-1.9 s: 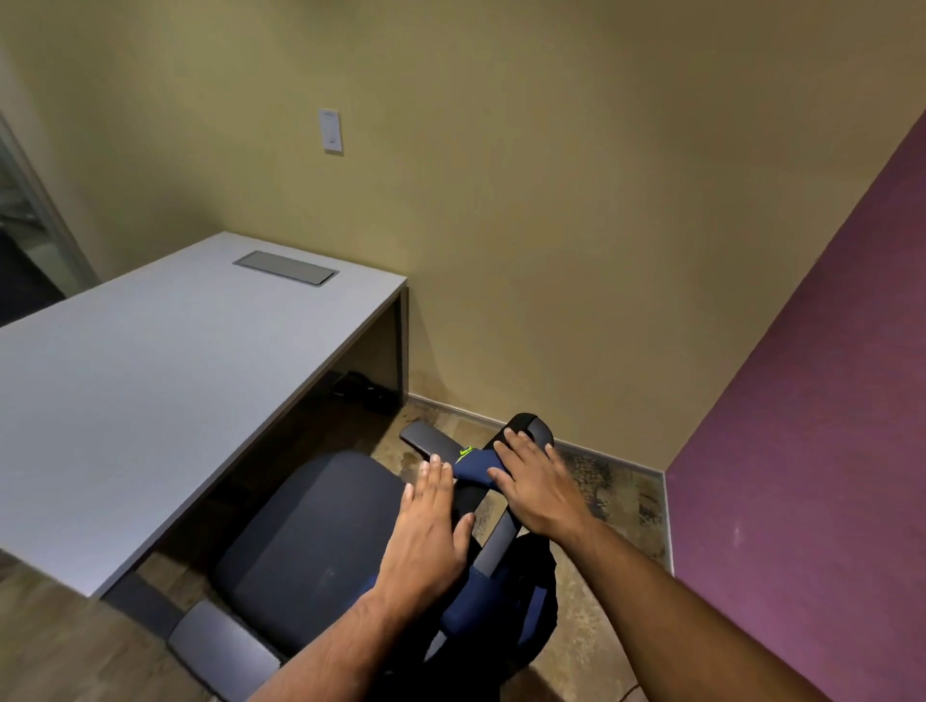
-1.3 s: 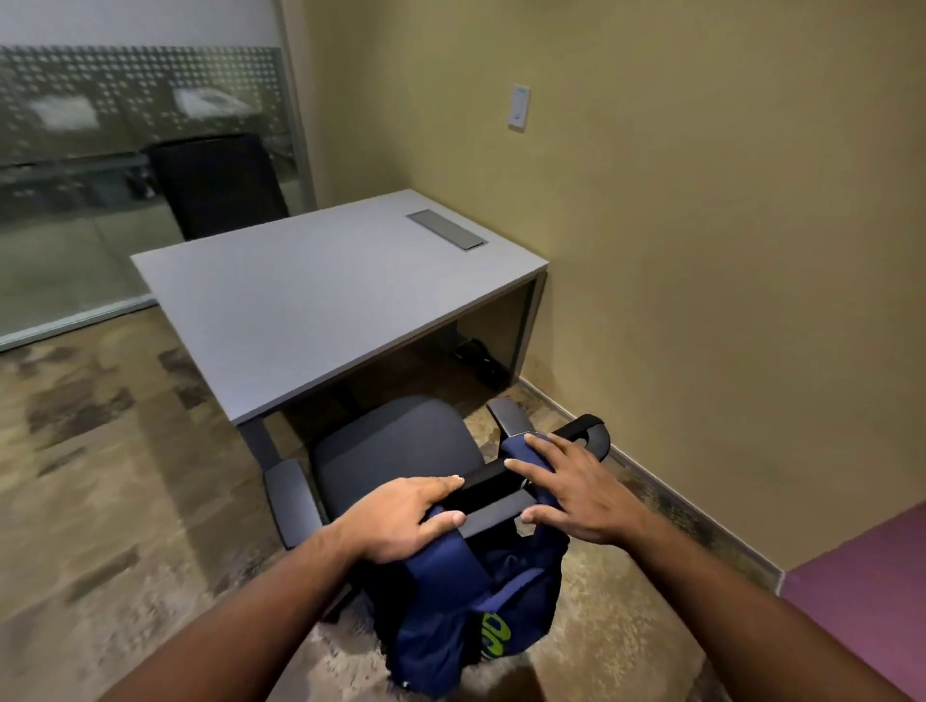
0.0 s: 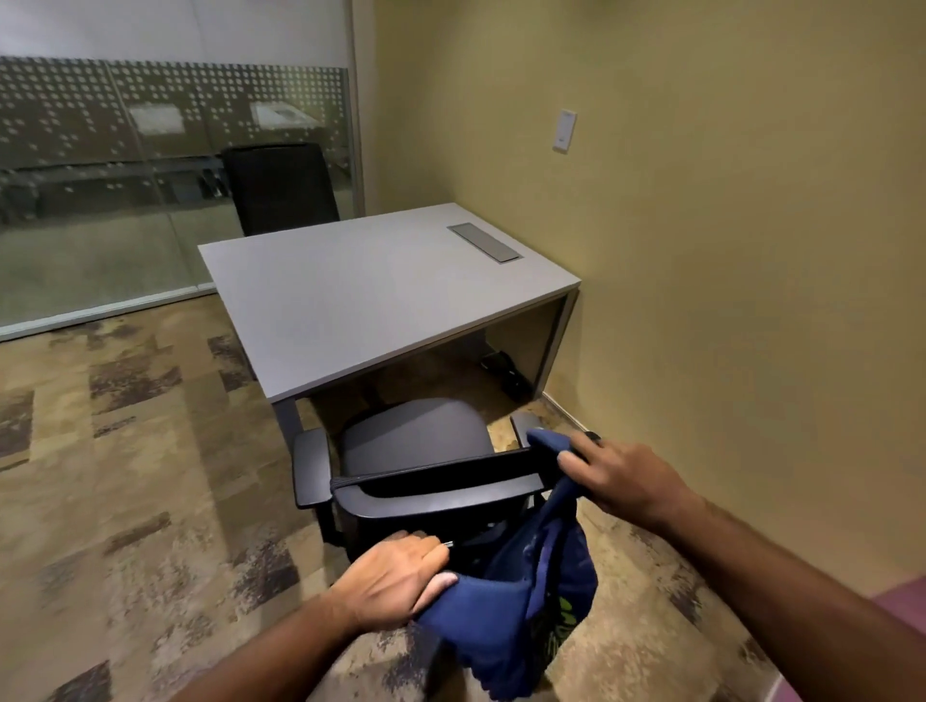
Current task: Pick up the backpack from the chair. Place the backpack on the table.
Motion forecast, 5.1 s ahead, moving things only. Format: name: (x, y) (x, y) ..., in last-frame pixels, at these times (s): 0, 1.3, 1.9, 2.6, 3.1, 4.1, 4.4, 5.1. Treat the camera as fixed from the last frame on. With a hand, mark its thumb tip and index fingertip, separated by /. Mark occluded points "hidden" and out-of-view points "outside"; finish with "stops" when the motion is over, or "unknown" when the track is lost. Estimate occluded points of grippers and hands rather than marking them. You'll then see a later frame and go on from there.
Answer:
navy backpack with green lettering: (521, 593) (623, 601) (679, 535) (709, 447) (675, 395) (611, 311) (600, 276) (576, 206)
left hand: (454, 573)/(432, 571) (648, 503)/(655, 502) (679, 434)/(676, 433) (701, 355)/(694, 358) (663, 320)/(657, 318) (594, 245)/(594, 240) (583, 209)/(584, 202) (567, 121)/(573, 111)
right hand: (593, 472)/(579, 462) (713, 526)/(705, 495) (805, 474)/(781, 469) (797, 375)/(782, 375) (733, 324)/(726, 324) (645, 244)/(638, 243) (631, 201)/(628, 201) (615, 122)/(618, 124)

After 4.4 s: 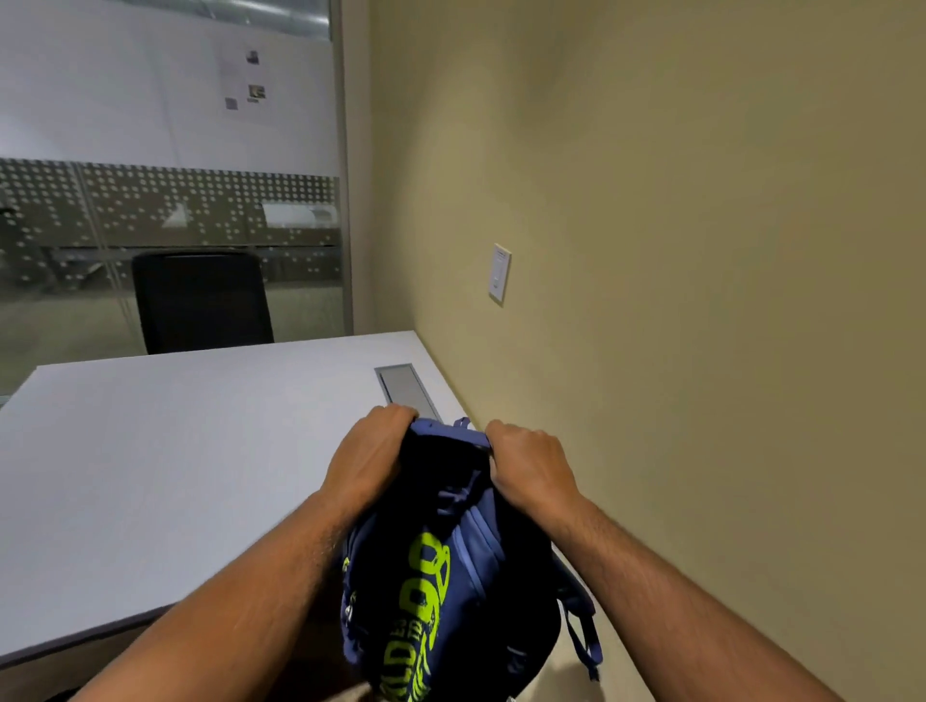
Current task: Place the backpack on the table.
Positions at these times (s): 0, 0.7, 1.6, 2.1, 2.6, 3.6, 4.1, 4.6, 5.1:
navy backpack with green lettering: (451, 572) (450, 416) (470, 401) (464, 404) (462, 404) (467, 387) stops
left hand: (409, 445)/(412, 431) (433, 274)/(444, 259) (468, 293)/(477, 284) (456, 309)/(465, 269) (451, 324)/(458, 283) (430, 446)/(422, 409) (389, 507)/(380, 459) (319, 634)/(324, 563) outside/(269, 669)
right hand: (503, 448)/(497, 446) (508, 284)/(510, 290) (501, 308)/(505, 293) (489, 313)/(509, 292) (483, 322)/(505, 294) (479, 441)/(498, 399) (462, 507)/(484, 458) (386, 671)/(437, 603) outside

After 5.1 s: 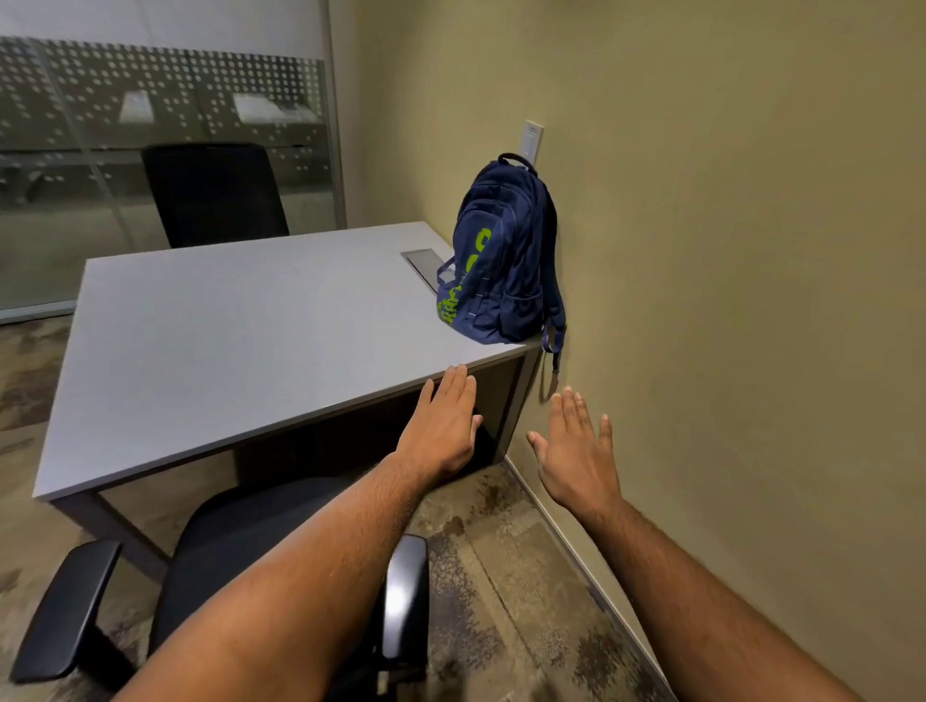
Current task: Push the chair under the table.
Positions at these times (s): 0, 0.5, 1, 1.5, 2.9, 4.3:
black office chair with grey armrests: (239, 564) (239, 564) (239, 564) (239, 564) (300, 623) (307, 611)
left hand: (477, 414)/(469, 373) (430, 471)/(422, 421) (347, 529)/(353, 464) outside/(192, 609) outside outside
right hand: (536, 427)/(562, 391) (493, 481)/(522, 437) (396, 540)/(446, 487) outside/(284, 624) outside outside

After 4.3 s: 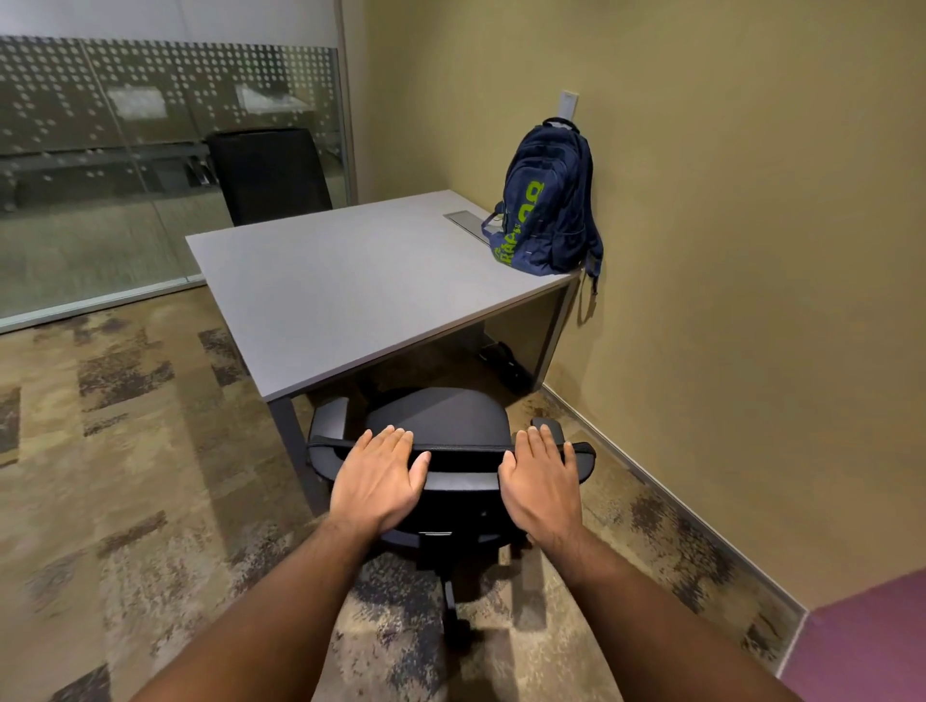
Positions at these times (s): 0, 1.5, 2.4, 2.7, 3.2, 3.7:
black office chair with grey armrests: (451, 478) (501, 370) (487, 325) (487, 314) stops
left hand: (424, 452)/(406, 433) (492, 333)/(465, 333) (478, 285)/(453, 288) (474, 275)/(450, 278) (468, 270)/(447, 272) (469, 266)/(445, 260)
right hand: (510, 451)/(521, 429) (543, 319)/(539, 310) (517, 270)/(513, 264) (510, 260)/(504, 255) (503, 256)/(490, 260) (504, 254)/(491, 255)

